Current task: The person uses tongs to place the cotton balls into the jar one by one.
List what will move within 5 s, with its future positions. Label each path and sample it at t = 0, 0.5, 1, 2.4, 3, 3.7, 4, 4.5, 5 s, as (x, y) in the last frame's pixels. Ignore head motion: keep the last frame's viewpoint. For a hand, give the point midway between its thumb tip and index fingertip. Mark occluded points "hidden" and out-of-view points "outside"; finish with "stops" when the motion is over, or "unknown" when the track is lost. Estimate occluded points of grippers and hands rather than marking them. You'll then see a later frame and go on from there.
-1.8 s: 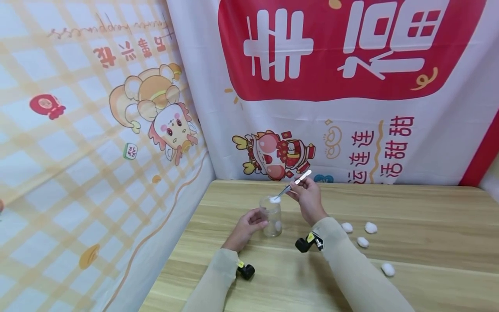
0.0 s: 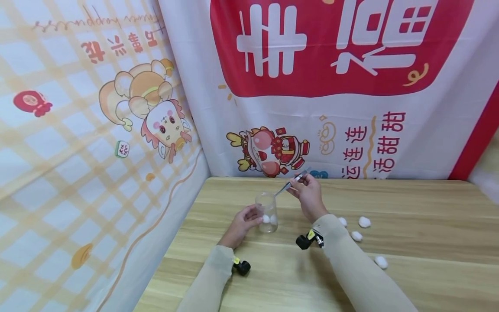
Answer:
metal tweezers: (291, 183) (296, 182) (300, 184) (319, 181) (325, 184) (327, 190) (328, 193) (334, 196) (337, 199)
right hand: (289, 177) (292, 178) (297, 178) (315, 176) (320, 178) (323, 182) (325, 185) (329, 189) (331, 193)

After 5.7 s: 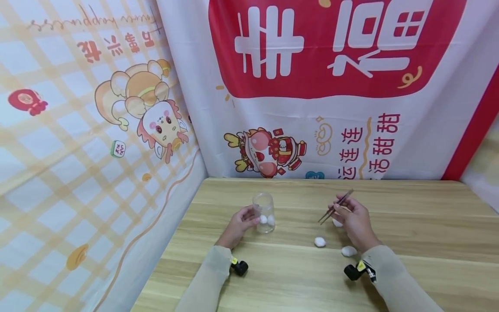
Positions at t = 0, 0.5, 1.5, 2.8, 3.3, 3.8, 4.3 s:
metal tweezers: (336, 206) (336, 210) (330, 214) (332, 218) (335, 211) (334, 205) (334, 199)
white cotton ball: (320, 242) (320, 242) (320, 242) (320, 239) (320, 230) (317, 223) (316, 218)
right hand: (330, 199) (331, 203) (325, 208) (326, 213) (328, 205) (328, 199) (327, 194)

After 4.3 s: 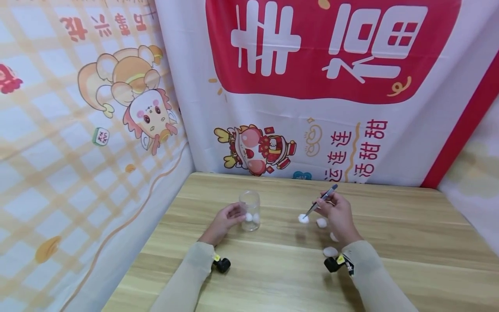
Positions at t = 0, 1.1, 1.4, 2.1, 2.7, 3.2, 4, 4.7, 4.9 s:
metal tweezers: (320, 200) (316, 190) (314, 187) (307, 183) (304, 181) (300, 178) (292, 176) (287, 175) (286, 175)
white cotton ball: (303, 218) (298, 206) (295, 203) (289, 199) (286, 197) (281, 194) (273, 192) (269, 192) (269, 192)
right hand: (315, 195) (311, 184) (309, 182) (303, 178) (300, 176) (295, 173) (287, 171) (283, 171) (282, 172)

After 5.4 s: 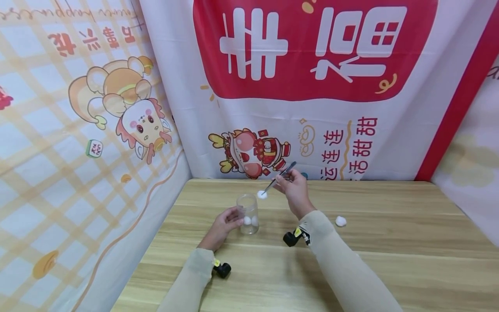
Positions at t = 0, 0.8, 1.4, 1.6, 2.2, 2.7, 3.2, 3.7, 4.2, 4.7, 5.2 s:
metal tweezers: (279, 177) (274, 178) (272, 180) (271, 179) (267, 181) (268, 183) (270, 183) (272, 183) (276, 183) (280, 183) (284, 183)
white cotton ball: (262, 194) (257, 195) (254, 197) (253, 198) (250, 198) (251, 200) (252, 200) (250, 229) stops
right hand: (274, 173) (270, 174) (267, 175) (266, 175) (262, 178) (264, 179) (267, 178) (269, 177) (273, 176) (277, 177) (279, 177)

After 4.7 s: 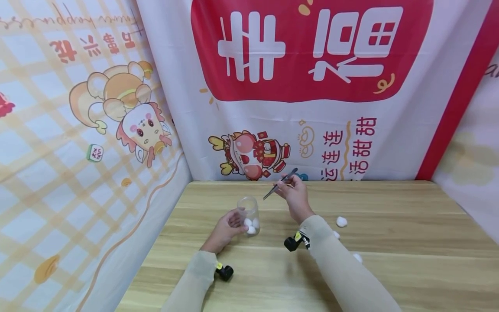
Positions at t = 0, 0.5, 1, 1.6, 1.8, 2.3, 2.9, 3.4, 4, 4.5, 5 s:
metal tweezers: (280, 184) (284, 184) (291, 183) (300, 186) (303, 186) (311, 187) (320, 188) (326, 192) (331, 196) (334, 198) (335, 201)
right hand: (276, 178) (279, 178) (285, 179) (295, 180) (298, 182) (307, 181) (314, 183) (320, 187) (325, 190) (327, 193) (329, 197)

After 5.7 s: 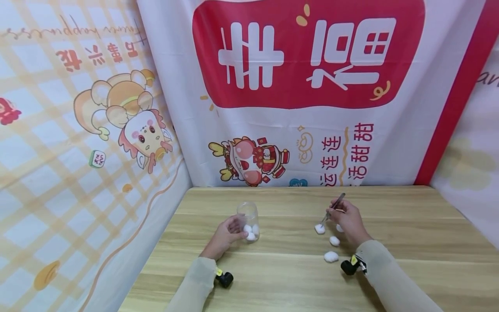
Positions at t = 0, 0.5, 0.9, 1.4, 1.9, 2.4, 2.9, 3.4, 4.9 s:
metal tweezers: (333, 209) (333, 213) (335, 211) (335, 206) (335, 203) (332, 202) (329, 198) (327, 193) (308, 186)
white cotton ball: (320, 229) (319, 230) (319, 229) (319, 225) (318, 221) (315, 219) (311, 215) (308, 209) (290, 202)
right hand: (326, 205) (328, 208) (330, 206) (331, 201) (331, 199) (328, 197) (325, 192) (322, 188) (304, 181)

